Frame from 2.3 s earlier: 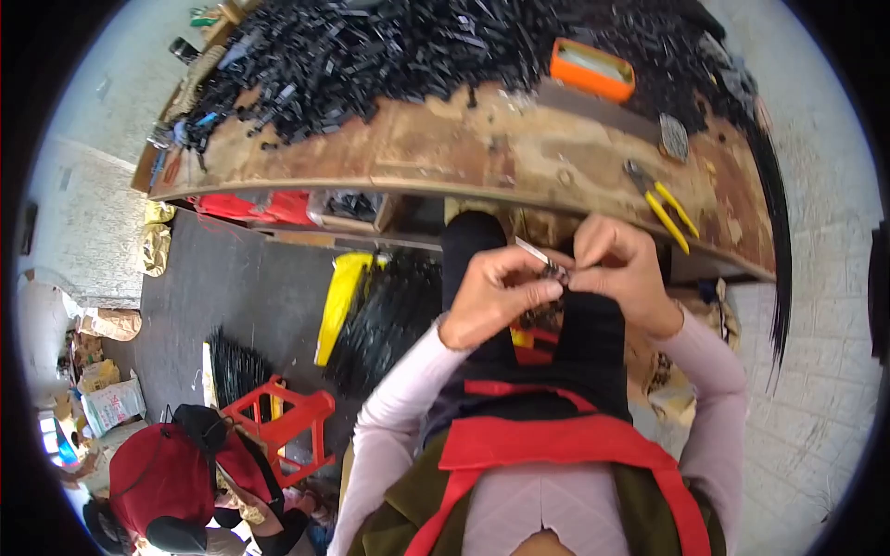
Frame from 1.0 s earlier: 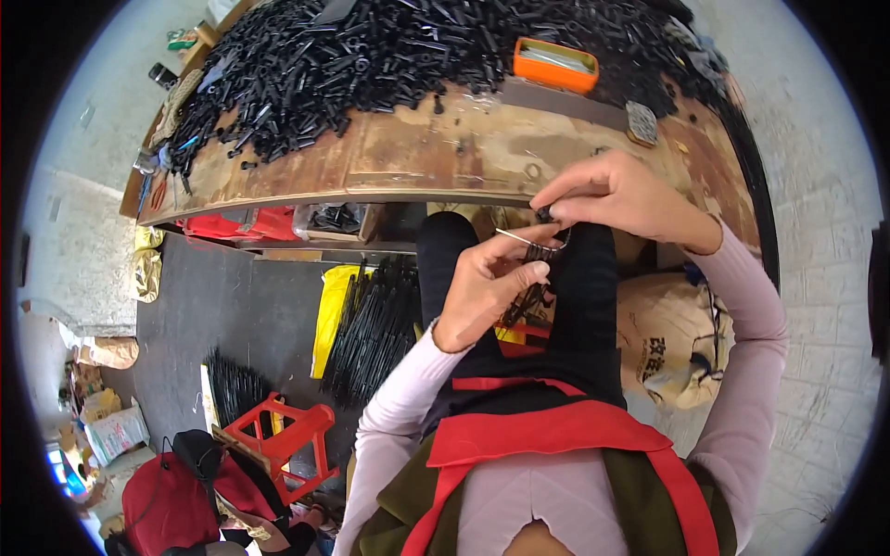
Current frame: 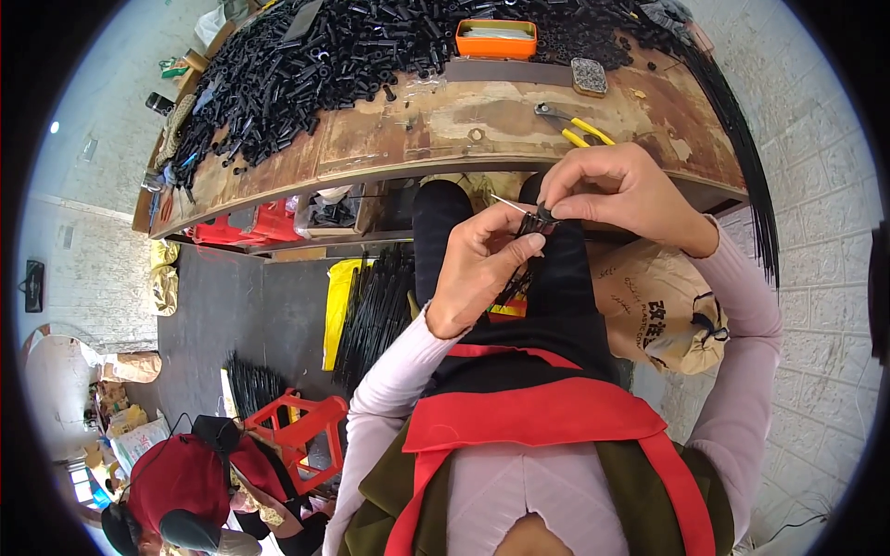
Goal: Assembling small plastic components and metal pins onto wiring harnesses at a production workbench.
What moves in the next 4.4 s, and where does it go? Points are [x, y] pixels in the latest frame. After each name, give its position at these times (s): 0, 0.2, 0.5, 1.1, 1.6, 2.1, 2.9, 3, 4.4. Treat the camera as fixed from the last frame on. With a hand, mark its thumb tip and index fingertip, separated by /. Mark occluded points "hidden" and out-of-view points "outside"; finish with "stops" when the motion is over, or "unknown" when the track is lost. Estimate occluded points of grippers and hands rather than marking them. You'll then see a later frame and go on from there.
black rib bundle tied with wire: [527, 247] [536, 237] [566, 242] [564, 216] [498, 231] [483, 226] [460, 229] [459, 228] [464, 236]
black plastic collar: [545, 214] [552, 207] [581, 224] [572, 191] [482, 169] [458, 154] [434, 171] [433, 171] [441, 180]
left hand: [541, 239]/[544, 222] [550, 231]/[549, 213] [560, 237]/[566, 230] [569, 218]/[556, 205] [508, 197]/[474, 150] [477, 177]/[462, 148] [455, 175]/[443, 162] [455, 175]/[443, 163] [460, 184]/[464, 178]
right hand: [563, 218]/[559, 206] [566, 220]/[571, 200] [595, 240]/[602, 217] [578, 212]/[586, 183] [504, 238]/[500, 226] [480, 230]/[478, 219] [460, 232]/[464, 222] [460, 231]/[464, 222] [470, 237]/[467, 221]

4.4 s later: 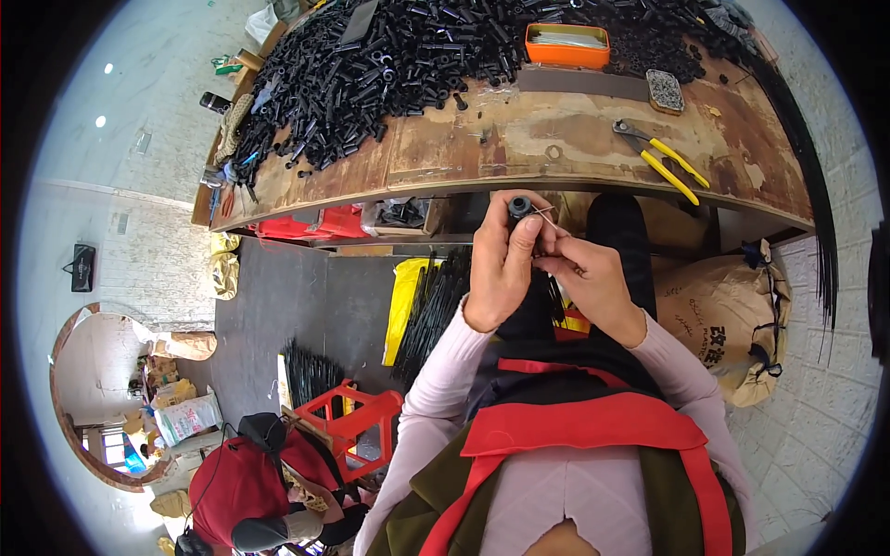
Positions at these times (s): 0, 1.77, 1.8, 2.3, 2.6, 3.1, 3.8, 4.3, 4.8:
black rib bundle tied with wire: [540, 264] [538, 311] [537, 313] [540, 344] [553, 302] [578, 299] [608, 296] [601, 294] [572, 271]
black plastic collar: [519, 207] [526, 290] [524, 292] [535, 333] [545, 284] [571, 284] [602, 281] [597, 280] [553, 240]
yellow-handled pliers: [658, 156] [600, 285] [599, 286] [622, 365] [629, 296] [645, 306] [664, 308] [660, 306] [654, 234]
left hand: [539, 215]/[542, 206] [564, 307]/[565, 244] [562, 310]/[566, 247] [570, 366]/[590, 300] [582, 313]/[595, 270] [603, 317]/[613, 271] [637, 312]/[640, 274] [625, 303]/[613, 280] [581, 259]/[579, 216]
right hand: [544, 262]/[543, 246] [628, 273]/[591, 240] [626, 272]/[589, 240] [627, 387]/[612, 356] [650, 315]/[637, 270] [666, 338]/[659, 293] [679, 333]/[671, 291] [663, 323]/[660, 314] [674, 227]/[672, 209]

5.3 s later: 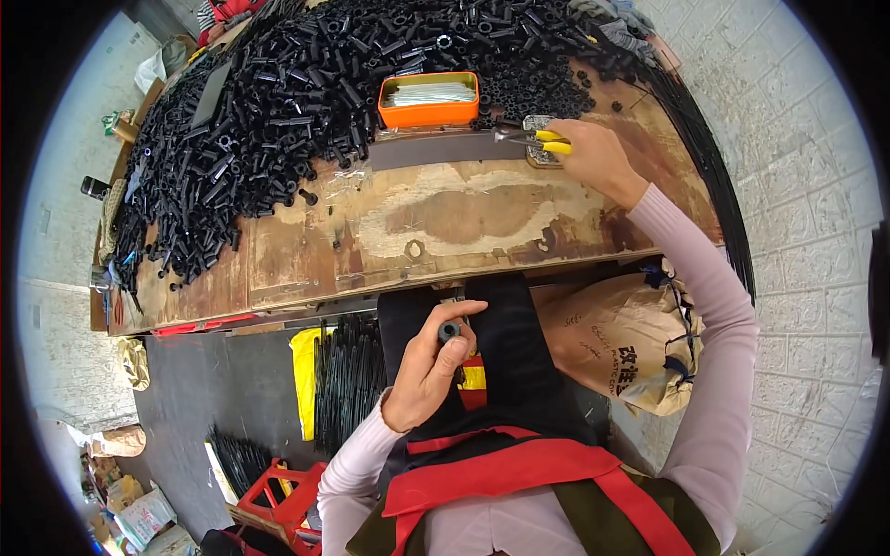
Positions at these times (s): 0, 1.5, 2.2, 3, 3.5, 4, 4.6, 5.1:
black rib bundle tied with wire: [456, 354] [447, 451] [425, 437] [423, 448] [432, 454] [230, 496] [333, 405] hidden
black plastic collar: [449, 332] [446, 418] [410, 403] [416, 424] [428, 431] hidden hidden hidden
yellow-handled pliers: [540, 139] [519, 461] [454, 392] [487, 468] [503, 451] [535, 203] [548, 240] [548, 240]
left hand: [466, 338]/[478, 308] [428, 444]/[475, 377] [381, 419]/[433, 352] [393, 448]/[438, 413] [408, 448]/[462, 403] [135, 430]/[183, 431] [362, 369]/[357, 364] [320, 358]/[315, 337]
right hand: [554, 146]/[551, 135] [480, 433]/[481, 425] [460, 397]/[463, 376] [501, 452]/[519, 452] [521, 436]/[517, 417] [551, 210]/[546, 185] [595, 292]/[595, 285] [696, 180]/[712, 168]

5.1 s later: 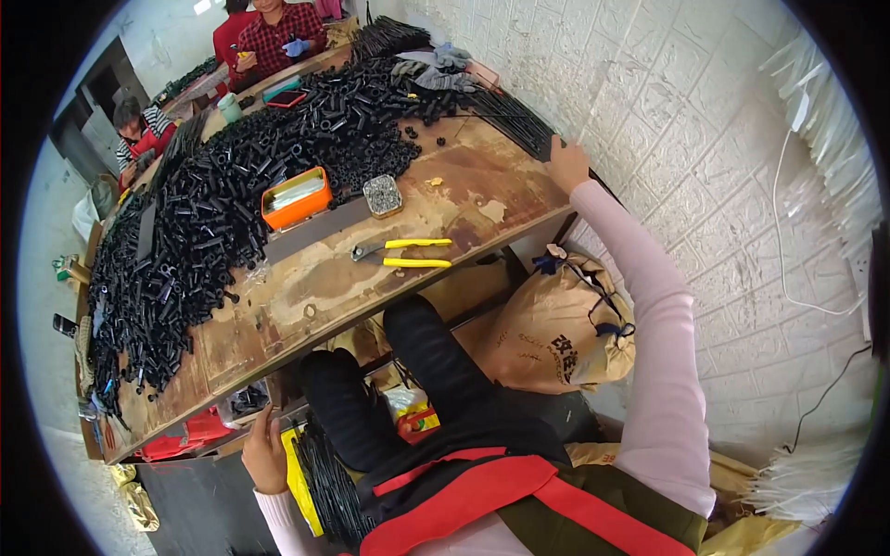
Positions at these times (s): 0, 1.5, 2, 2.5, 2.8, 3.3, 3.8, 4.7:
bunch of long black ribs: hidden [562, 121] [551, 87] [487, 8] [285, 190] [186, 296] [256, 325] [396, 244]
left hand: [276, 424]/[269, 408] [315, 434]/[315, 422] [317, 437]/[315, 426] [348, 407]/[353, 391] [298, 338]/[321, 304] [230, 374]/[258, 365] [302, 388]/[323, 351] [414, 362]/[432, 336]
right hand: [545, 163]/[554, 145] [561, 123]/[565, 121] [551, 93]/[550, 89] [473, 21]/[489, 43] [272, 157]/[273, 196] [203, 174]/[211, 180] [276, 258]/[272, 270] [555, 150]/[557, 151]

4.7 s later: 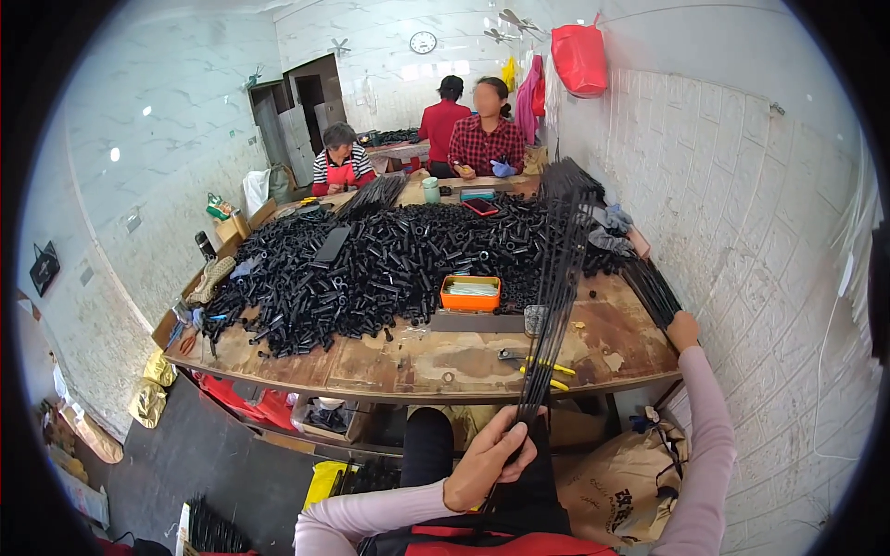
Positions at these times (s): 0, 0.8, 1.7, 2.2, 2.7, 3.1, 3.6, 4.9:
bunch of long black ribs: [544, 347] [430, 380] [400, 376] [428, 371] [425, 382] [435, 360] [456, 363] [458, 394]
left hand: [521, 427]/[539, 418] [428, 431]/[451, 414] [405, 397]/[415, 395] [441, 400]/[448, 388] [443, 413]/[446, 390] [444, 375]/[453, 359] [448, 369]/[477, 371] [445, 331]/[476, 346]
right hand: [676, 321]/[677, 322] [698, 262]/[697, 263] [413, 390]/[436, 394] [407, 350]/[422, 336] [388, 385]/[392, 374] [492, 235]/[487, 238] [452, 263]/[431, 267] [454, 429]/[445, 429]

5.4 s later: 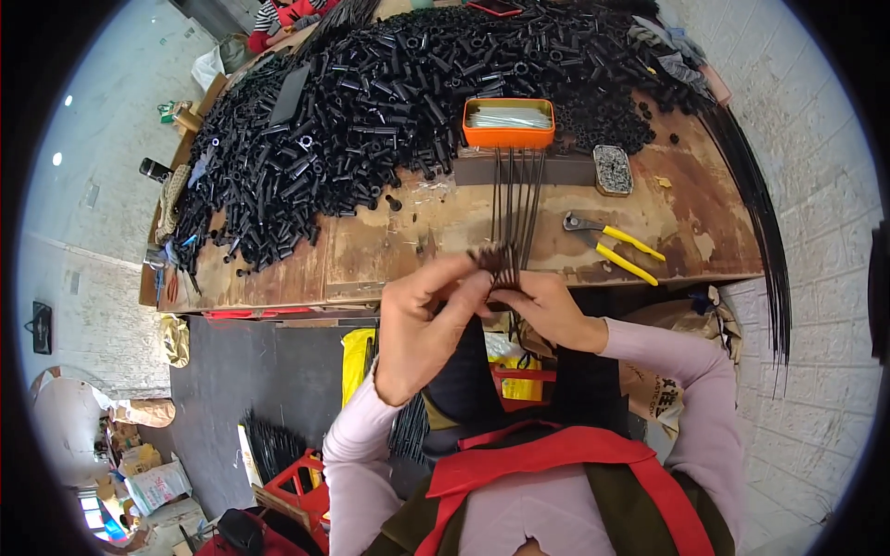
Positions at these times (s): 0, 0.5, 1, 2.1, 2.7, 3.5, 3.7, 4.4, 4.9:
bunch of long black ribs: [508, 264] [498, 266] [507, 272] [491, 272] [495, 289] [494, 287] [494, 287] [518, 238] [519, 256]
thin silver wire pin: hidden hidden hidden [505, 203] [513, 243] [514, 237] [495, 241] [565, 286] [547, 362]
left hand: [491, 291]/[490, 268] [476, 254]/[482, 209] [503, 265]/[512, 235] [493, 250]/[502, 212] [495, 253]/[508, 226] unknown
right hand: [499, 294]/[486, 283] [496, 289]/[482, 277] [527, 257]/[516, 238] [550, 203]/[520, 182] [570, 258]/[526, 237] [585, 243]/[559, 225] [562, 248]/[530, 230] [536, 131]/[532, 126] [521, 115]/[523, 113]

